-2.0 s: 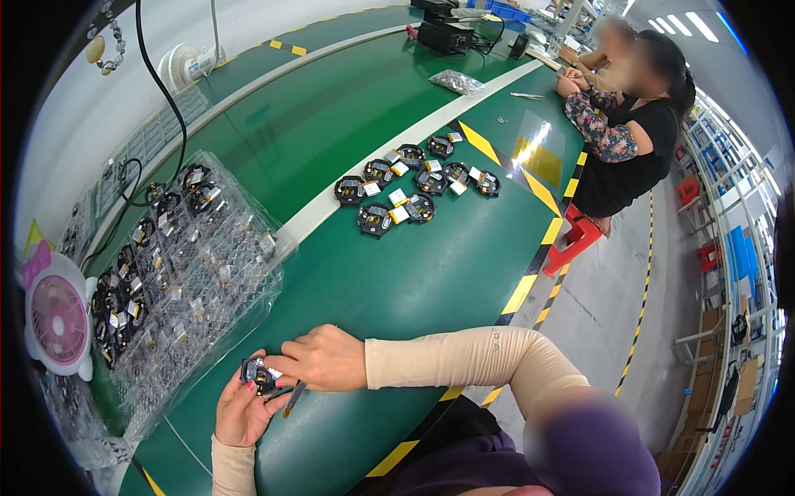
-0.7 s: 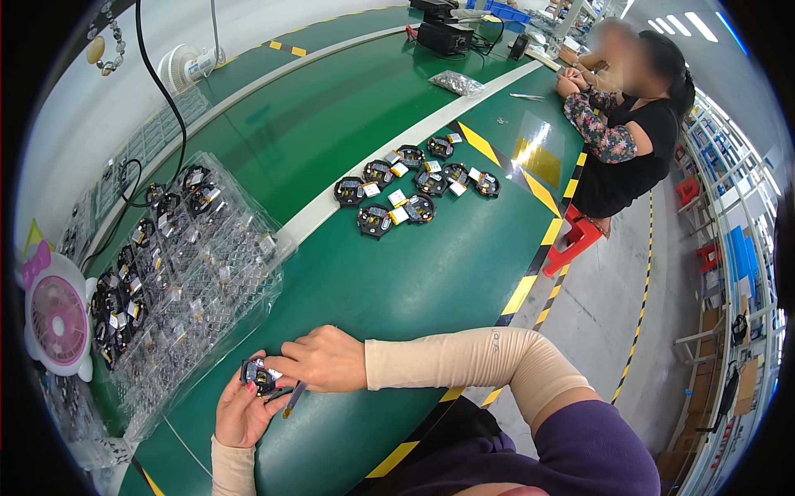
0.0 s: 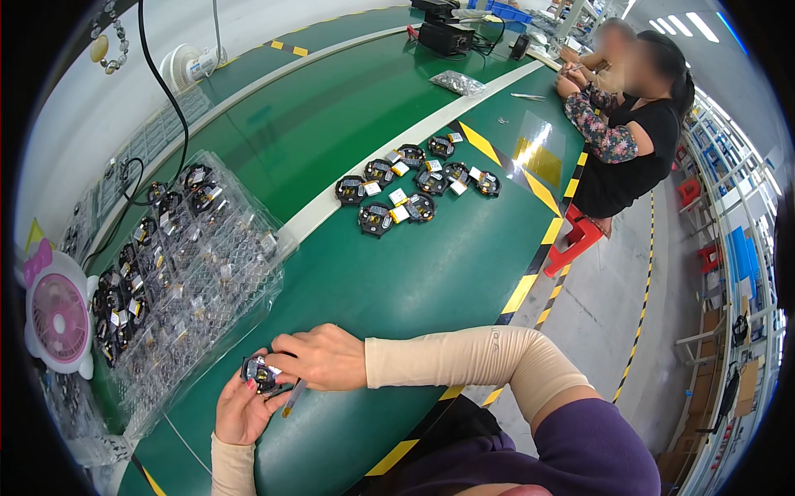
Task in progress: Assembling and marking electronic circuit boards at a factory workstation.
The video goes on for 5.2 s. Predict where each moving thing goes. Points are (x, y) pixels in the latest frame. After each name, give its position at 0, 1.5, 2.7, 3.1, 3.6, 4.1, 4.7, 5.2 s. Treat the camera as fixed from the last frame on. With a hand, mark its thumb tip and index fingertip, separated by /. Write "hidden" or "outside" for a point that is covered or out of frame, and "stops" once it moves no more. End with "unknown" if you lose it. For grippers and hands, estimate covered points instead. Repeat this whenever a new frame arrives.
round black circuit assembly with battery: (260, 373) (281, 350) (264, 349) (264, 347) (263, 346) (265, 349) (269, 347) (263, 342)
metal tweezers with yellow end: (296, 393) hidden (305, 323) (305, 320) (313, 335) (306, 332) (303, 330) (302, 323)
left hand: (253, 379)/(262, 351) (276, 355)/(284, 330) (236, 346)/(263, 324) (235, 347)/(260, 321) (232, 347)/(260, 326) (234, 349)/(263, 329) (239, 349)/(263, 326) (238, 348)/(255, 321)
right hand: (284, 378)/(275, 360) (290, 326)/(282, 317) (292, 320)/(282, 316) (295, 319)/(285, 314) (298, 338)/(287, 332) (295, 332)/(286, 330) (294, 329)/(285, 327) (297, 325)/(285, 315)

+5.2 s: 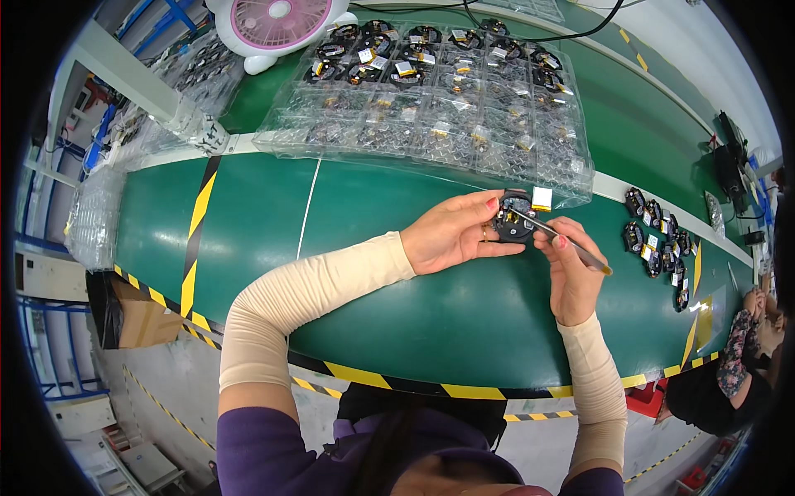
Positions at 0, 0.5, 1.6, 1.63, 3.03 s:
round black circuit assembly with battery: (514, 217) (516, 222) (505, 232) stops

